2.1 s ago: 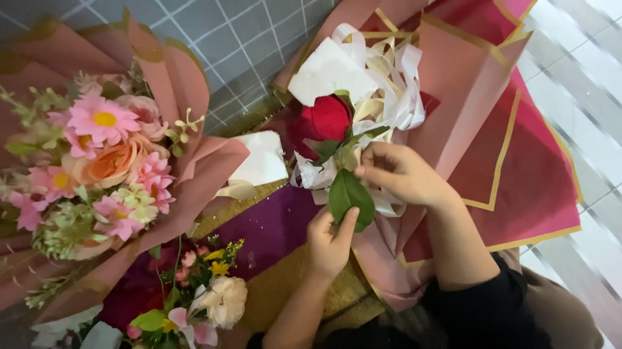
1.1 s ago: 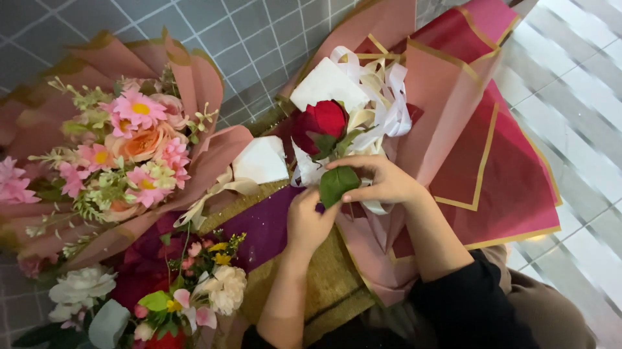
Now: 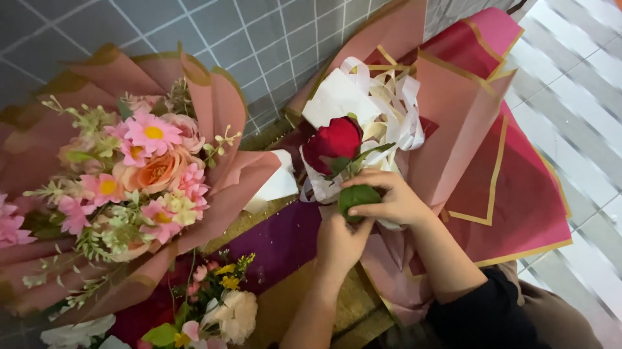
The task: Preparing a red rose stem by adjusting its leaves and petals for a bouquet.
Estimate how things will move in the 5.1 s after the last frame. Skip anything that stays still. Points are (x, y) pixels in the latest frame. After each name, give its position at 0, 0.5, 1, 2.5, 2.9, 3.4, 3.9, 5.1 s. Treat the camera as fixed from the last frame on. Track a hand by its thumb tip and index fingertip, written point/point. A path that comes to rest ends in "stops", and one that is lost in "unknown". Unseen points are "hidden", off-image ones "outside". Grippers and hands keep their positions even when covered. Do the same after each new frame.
left hand: (370, 211)/(362, 225) (357, 207)/(352, 205) (360, 201)/(359, 200) (350, 207)/(344, 195) (340, 197)/(346, 194) (346, 195)/(352, 198) (337, 195)/(341, 194) (351, 199)/(351, 197)
right hand: (349, 213)/(342, 186) (351, 217)/(350, 194) (353, 210)/(350, 173) (352, 201)/(345, 177) (349, 217)/(336, 186) (343, 205)/(339, 190) (342, 200)/(336, 183) (356, 204)/(344, 190)

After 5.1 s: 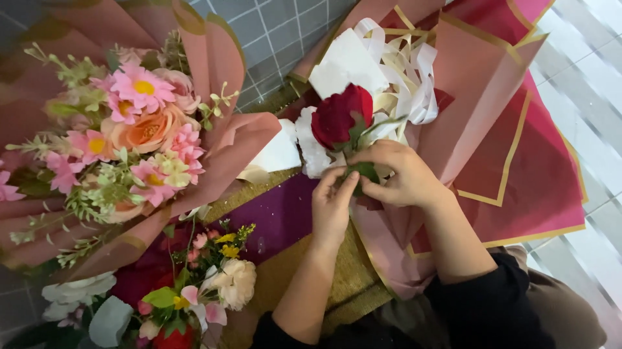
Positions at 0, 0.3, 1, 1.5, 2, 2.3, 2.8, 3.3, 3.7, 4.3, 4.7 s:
red rose with green leaves: (346, 128) (349, 127) (335, 148) (334, 141) (338, 139) (338, 136) (338, 125) (344, 122) (341, 125) (351, 130) (345, 129)
left hand: (356, 173)/(357, 171) (346, 171)/(343, 176) (357, 189)/(350, 191) (352, 187)/(343, 191) (355, 185)/(345, 192) (353, 183)/(342, 180) (339, 180)/(339, 166) (343, 176)/(346, 164) (332, 174)/(342, 168) (358, 184)/(347, 163) (329, 180)/(341, 166)
right hand: (361, 178)/(349, 162) (352, 177)/(352, 155) (364, 168)/(354, 159) (362, 172)/(354, 165) (363, 166)/(353, 172) (366, 161)/(356, 166) (364, 166)/(356, 154) (358, 156)/(371, 186) (362, 166)/(361, 153) (357, 174)/(358, 163) (349, 177)/(347, 156)

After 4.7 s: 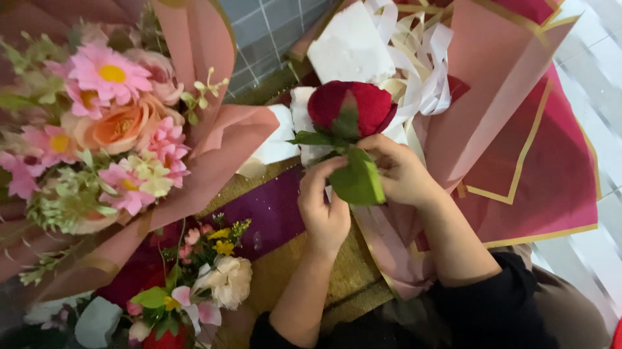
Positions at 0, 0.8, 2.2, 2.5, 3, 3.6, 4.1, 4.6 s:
red rose with green leaves: (350, 120) (353, 120) (353, 117) (358, 122) (358, 124) (348, 126) (334, 127) (341, 125)
left hand: (332, 177)/(346, 163) (356, 175)/(363, 165) (355, 178)/(342, 159) (355, 176)/(342, 159) (361, 178)/(346, 161) (347, 170)/(351, 178) (346, 165)/(348, 167) (351, 166)/(351, 165)
right hand: (353, 173)/(352, 151) (385, 140)/(351, 148) (363, 166)/(362, 149) (365, 171)/(359, 168) (369, 169)/(361, 164) (358, 173)/(351, 170) (358, 170)/(353, 163) (361, 179)/(354, 159)

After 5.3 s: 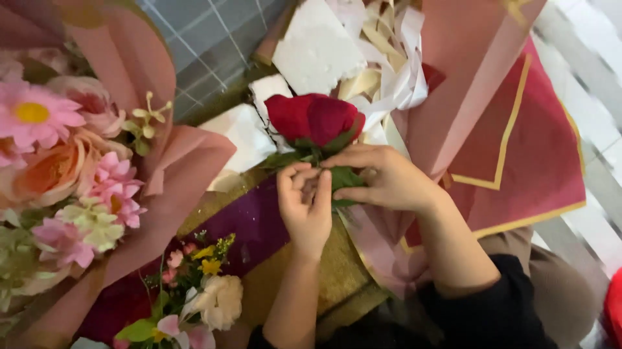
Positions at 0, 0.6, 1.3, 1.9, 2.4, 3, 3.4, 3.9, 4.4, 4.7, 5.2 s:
red rose with green leaves: (315, 131) (327, 122) (323, 130) (327, 134) (330, 129) (330, 130) (332, 131) (331, 130) (331, 130) (328, 137) (335, 133)
left hand: (324, 174)/(309, 170) (364, 196)/(318, 159) (339, 204)/(313, 177) (337, 204)/(312, 180) (338, 203)/(316, 183) (334, 212)/(313, 190) (331, 213)/(313, 194) (337, 208)/(319, 190) (338, 206)/(325, 193) (331, 208)/(331, 210) (332, 214)/(318, 192)
right hand: (333, 198)/(320, 166) (333, 181)/(334, 151) (339, 209)/(328, 160) (336, 202)/(335, 179) (341, 197)/(339, 164) (339, 206)/(336, 183) (331, 210)/(335, 196) (341, 224)/(333, 186) (348, 204)/(333, 178) (344, 210)/(325, 190) (348, 198)/(336, 174)

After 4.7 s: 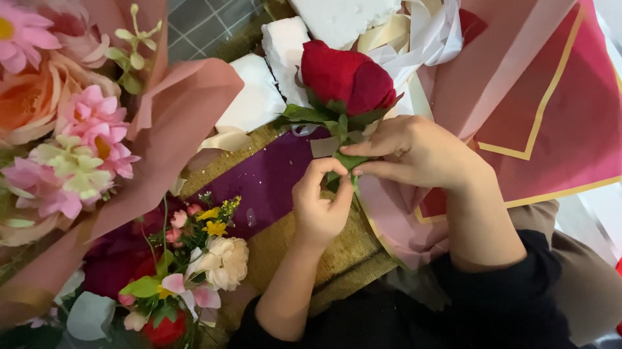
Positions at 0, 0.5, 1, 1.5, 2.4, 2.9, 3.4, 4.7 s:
red rose with green leaves: (346, 93) (354, 89) (355, 93) (349, 108) (349, 92) stops
left hand: (345, 174)/(345, 176) (345, 180)/(331, 156) (361, 171)/(363, 163) (358, 169)/(358, 168) (346, 168)/(347, 160) (346, 167)/(345, 155) (346, 166)/(344, 152) (344, 165)/(352, 167)
right hand: (360, 175)/(340, 153) (364, 163)/(352, 136) (362, 166)/(344, 145) (362, 163)/(332, 152) (362, 162)/(348, 133) (361, 153)/(367, 146) (363, 148)/(363, 146) (359, 150)/(356, 146)

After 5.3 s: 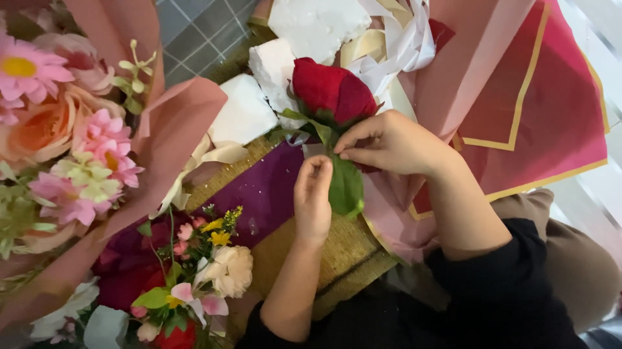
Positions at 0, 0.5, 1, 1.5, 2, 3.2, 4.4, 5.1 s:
red rose with green leaves: (331, 105) (333, 104) (332, 100) (330, 100) (331, 97) (323, 101) (338, 79) (312, 75)
left hand: (327, 163)/(331, 162) (352, 173)/(339, 173) (340, 165)/(339, 161) (339, 168)/(340, 157) (325, 166)/(335, 156) (334, 175)/(341, 187) (369, 110)/(359, 93) (317, 116)/(327, 117)
right hand: (342, 155)/(333, 150) (343, 156)/(332, 146) (339, 154)/(333, 139) (336, 151)/(330, 134) (333, 150)/(334, 132) (379, 101)/(377, 99) (358, 105)/(359, 48) (315, 133)/(297, 118)

